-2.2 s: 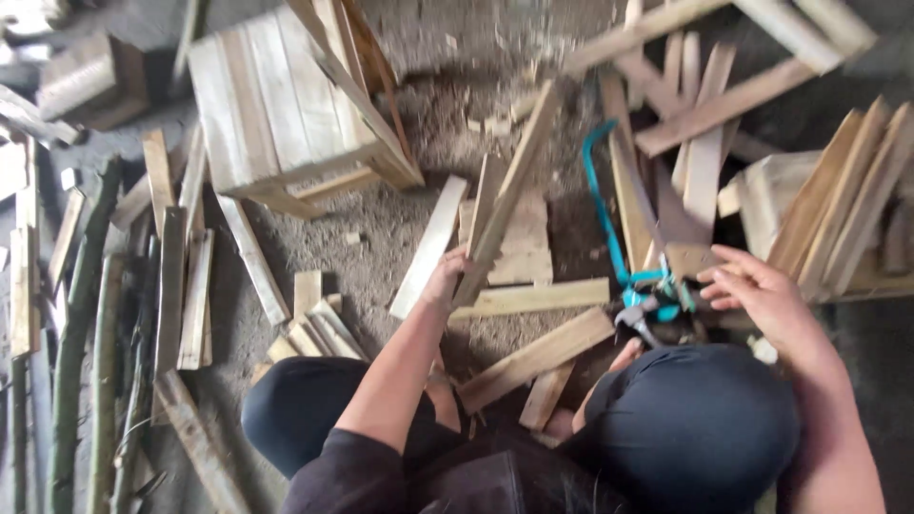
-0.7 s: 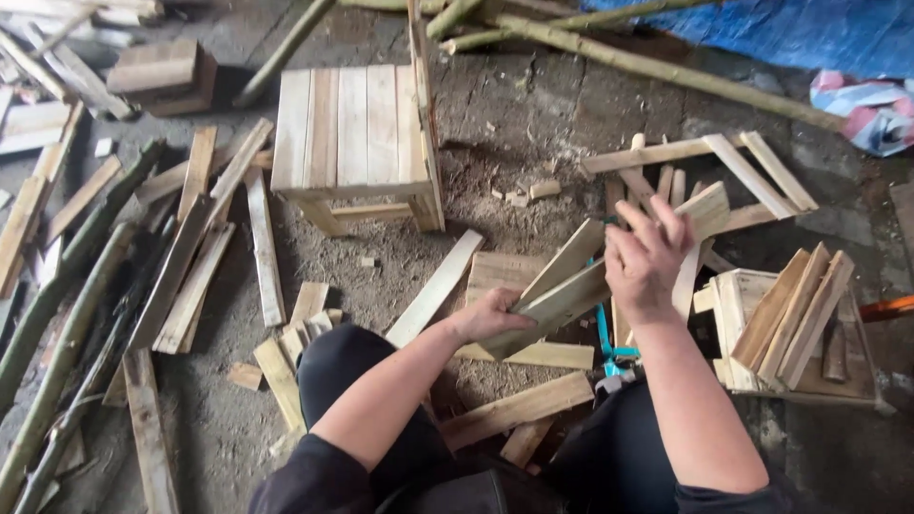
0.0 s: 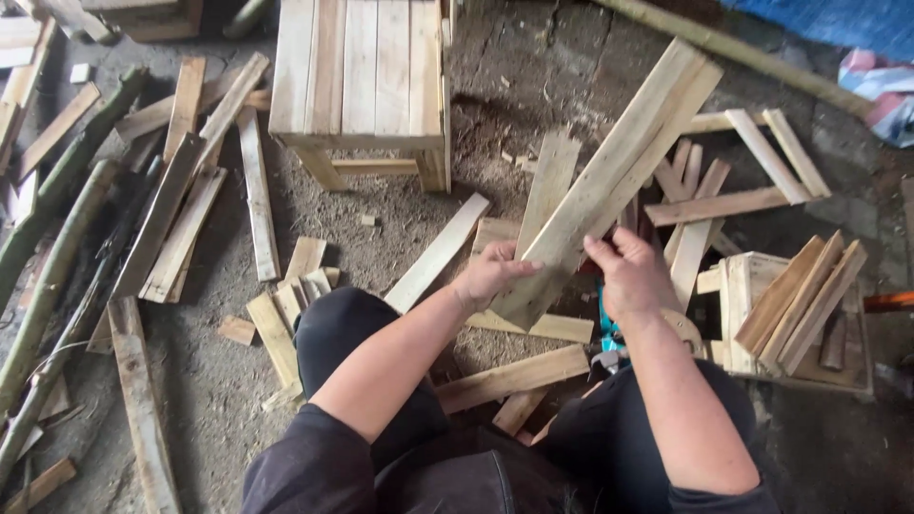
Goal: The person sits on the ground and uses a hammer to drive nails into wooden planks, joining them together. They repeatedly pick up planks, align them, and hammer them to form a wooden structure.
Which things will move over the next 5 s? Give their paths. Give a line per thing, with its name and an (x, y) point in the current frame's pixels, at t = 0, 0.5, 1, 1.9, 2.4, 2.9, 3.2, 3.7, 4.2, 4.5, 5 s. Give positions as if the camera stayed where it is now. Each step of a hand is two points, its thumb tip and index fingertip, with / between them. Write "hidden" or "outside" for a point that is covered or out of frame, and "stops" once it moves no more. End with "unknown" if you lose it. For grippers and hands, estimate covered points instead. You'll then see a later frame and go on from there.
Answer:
wide brown wooden plank: (608, 183) (585, 197) (574, 192) (635, 173) (644, 177) (532, 223) (520, 267) (515, 259) (513, 254) (517, 249) (521, 239)
short plank with a jagged end: (548, 193) (533, 198) (528, 201) (575, 249) (619, 231) (728, 265) (739, 278) (739, 291) (729, 296) (723, 291) (725, 308)
left hand: (542, 266)/(539, 257) (529, 264)/(526, 259) (528, 273)/(525, 262) (505, 258)/(528, 219) (484, 197)/(493, 197) (438, 192)/(444, 203) (448, 229)/(451, 240) (437, 236)/(440, 254) (438, 229)/(446, 247) (445, 219)/(450, 234) (452, 193)/(453, 204)
right hand: (573, 230)/(578, 228) (559, 251)/(571, 230) (579, 225)/(585, 210) (594, 239)/(611, 215) (650, 219)/(651, 190) (778, 240)/(762, 226) (767, 255)/(754, 238) (754, 271)/(741, 255) (744, 278)/(731, 264) (740, 273)/(727, 262) (733, 291)/(723, 280)

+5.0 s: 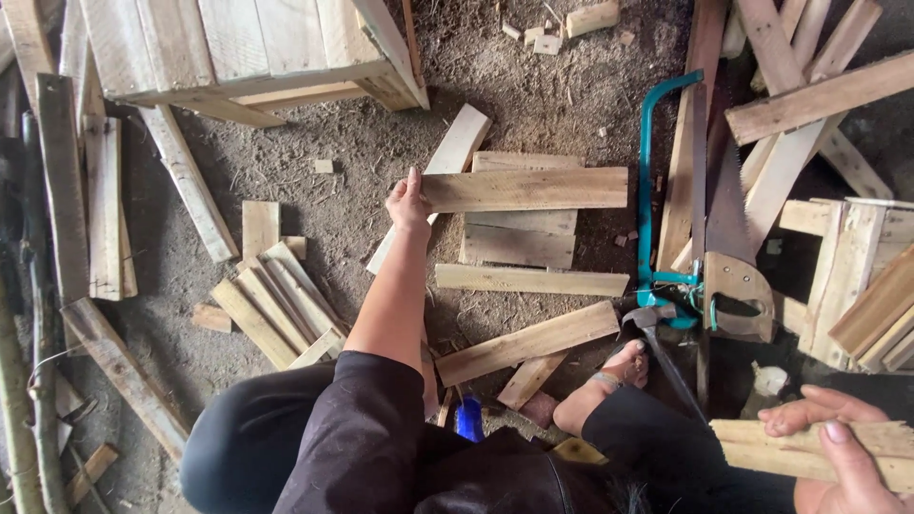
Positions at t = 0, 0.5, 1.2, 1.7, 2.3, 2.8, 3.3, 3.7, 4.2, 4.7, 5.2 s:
short plank with a jagged end: (811, 453) (787, 440) (811, 443) (764, 445) (649, 304) (628, 285) (632, 309) (627, 304) (618, 271) (618, 262) (618, 256)
narrow pale yellow plank: (531, 281) (531, 281) (533, 276) (526, 300) (535, 249) (522, 235) (522, 247) (521, 233) stops
left hand: (411, 172)/(417, 186) (420, 157)/(426, 170) (460, 266)/(461, 253) (447, 307)/(448, 298) (427, 223)/(431, 229) (404, 237)/(390, 188) (396, 230)/(400, 207) (410, 212)/(414, 209) (419, 202)/(409, 191) (421, 187)/(421, 190) (415, 184)/(421, 197)
right hand: (833, 431)/(819, 392) (806, 418)/(782, 390) (813, 421)/(801, 384) (725, 375)/(721, 354) (644, 259)/(652, 259) (636, 260)/(651, 229) (640, 275)/(647, 247) (628, 253)/(634, 258) (611, 239)/(619, 241) (609, 235)/(616, 237) (609, 227)/(618, 221)

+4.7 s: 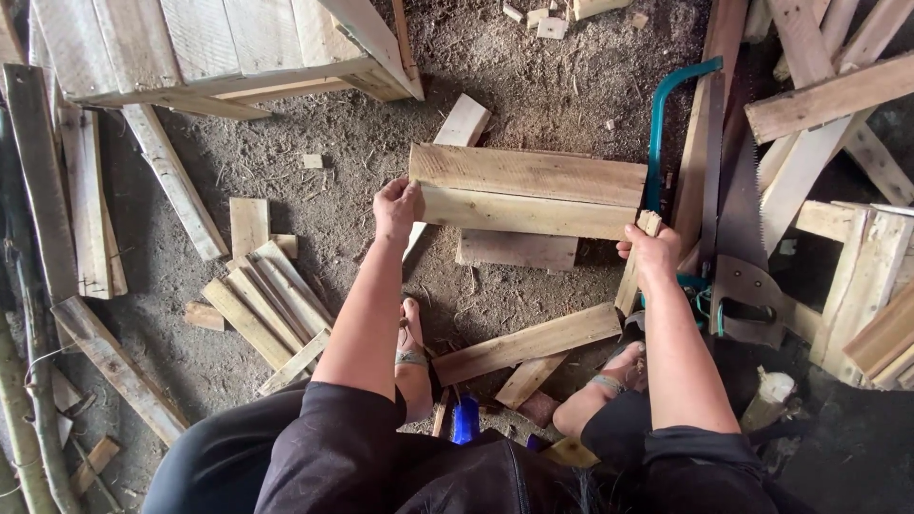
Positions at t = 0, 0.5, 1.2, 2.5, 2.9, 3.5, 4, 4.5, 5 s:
wide brown wooden plank: (528, 174) (528, 174) (528, 174) (537, 182) (537, 182) (574, 95) (557, 139) (538, 133) (528, 151)
short plank with a jagged end: (637, 264) (637, 256) (640, 254) (647, 249) (651, 247) (600, 240) (556, 234) (557, 227) hidden
narrow pale yellow plank: (527, 214) (527, 216) (530, 219) (534, 222) (536, 223) (580, 156) (555, 192) (544, 180) (532, 200)
left hand: (417, 181)/(418, 184) (409, 180)/(416, 195) (419, 175)/(424, 187) (446, 193)/(441, 189) (446, 196)/(441, 187) (434, 150)/(428, 146) (431, 166)/(431, 158) (427, 166)/(421, 160) (425, 177)/(420, 168)
right hand: (629, 226)/(637, 226) (630, 216)/(640, 208) (633, 218)/(643, 211) (637, 225)/(654, 211) (637, 224)/(654, 212) (565, 211)/(575, 198) (733, 187)/(700, 171) (549, 256)/(567, 232) (588, 223)/(602, 218)

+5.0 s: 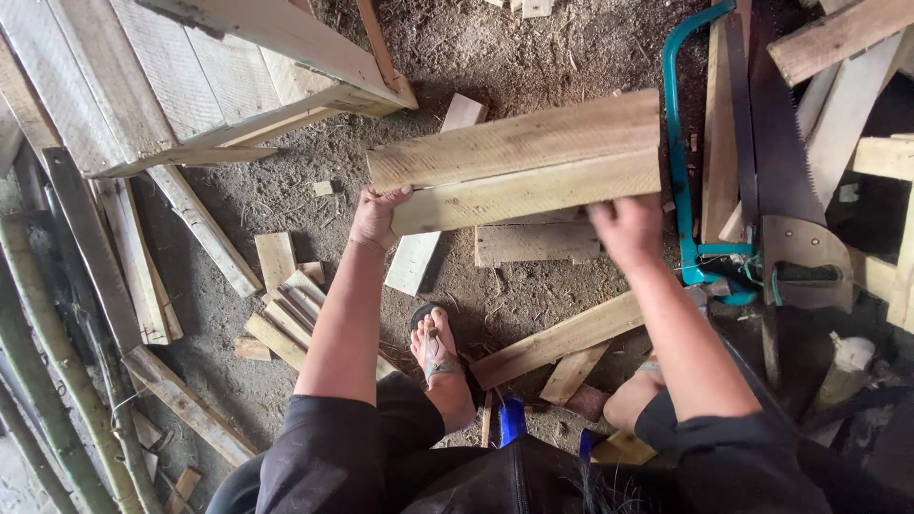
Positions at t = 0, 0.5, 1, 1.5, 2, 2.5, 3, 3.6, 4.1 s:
wide brown wooden plank: (514, 141) (520, 159) (520, 176) (504, 157) (508, 149) (518, 160) stops
narrow pale yellow plank: (526, 193) (531, 205) (534, 218) (522, 198) (528, 193) (536, 200) stops
left hand: (411, 189)/(405, 180) (431, 204)/(425, 197) (432, 218)/(428, 214) (415, 212)/(409, 207) (418, 208)/(411, 201) (429, 214)/(424, 208) stops
right hand: (592, 206)/(607, 198) (656, 185)/(660, 170) (662, 189)/(662, 181) (557, 223)/(576, 208) (558, 221)/(573, 208) (569, 231)/(590, 214) (569, 230)/(585, 207) (590, 206)/(613, 191) (576, 196)/(623, 150)

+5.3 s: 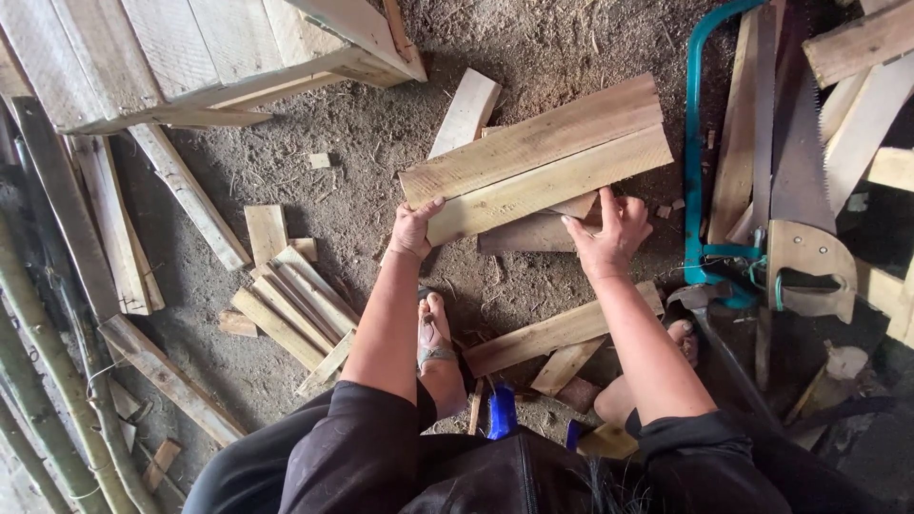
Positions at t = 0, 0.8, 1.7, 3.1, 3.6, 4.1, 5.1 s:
wide brown wooden plank: (531, 143) (534, 153) (525, 156) (528, 147) (516, 148) (517, 156) (518, 148)
narrow pale yellow plank: (548, 184) (549, 197) (541, 201) (537, 192) (531, 193) (532, 199) (534, 187)
left hand: (443, 202)/(437, 197) (447, 205)/(440, 197) (445, 210)/(437, 201) (442, 209)/(436, 205) (446, 209)/(440, 208) (440, 211)/(435, 206) (503, 211)/(508, 187)
right hand: (567, 217)/(597, 190) (580, 218)/(615, 194) (517, 193)/(506, 155) (447, 175)/(459, 176) (547, 222)/(499, 144) (555, 211)/(521, 134) (585, 227)/(592, 179)

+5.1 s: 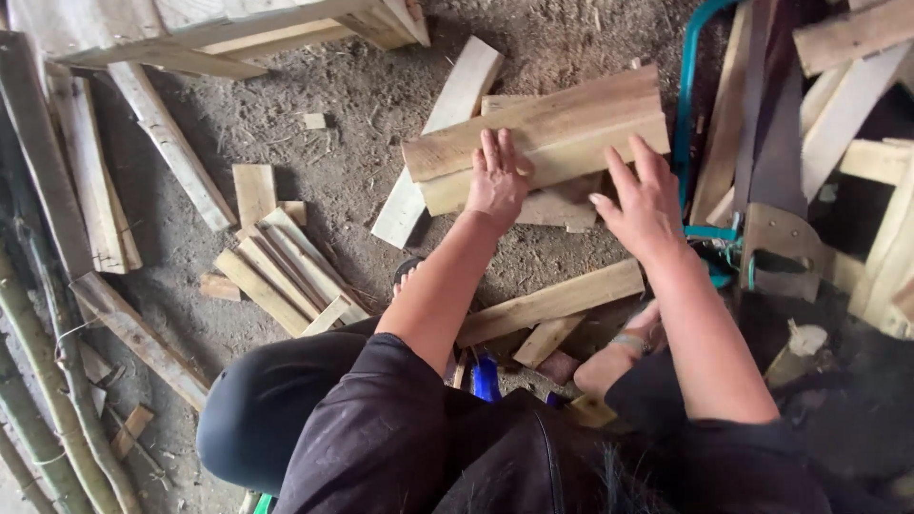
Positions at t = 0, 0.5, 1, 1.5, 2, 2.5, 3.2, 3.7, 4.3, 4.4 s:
left hand: (513, 185)/(519, 161) (517, 191)/(525, 166) (520, 191)/(511, 154) (519, 188)/(523, 176) (516, 184)/(520, 168) (521, 179)/(512, 148) (517, 170)/(510, 152) (511, 142)/(507, 138) (516, 144)/(513, 141) (518, 144)/(516, 144)
right hand: (596, 199)/(608, 152) (573, 290)/(565, 295) (518, 297)/(523, 299) (534, 285)/(538, 288) (524, 288)/(527, 290) (549, 183)/(549, 178) (514, 140)/(516, 140) (513, 139)/(513, 140) (531, 150)/(517, 138) (540, 154)/(525, 136)

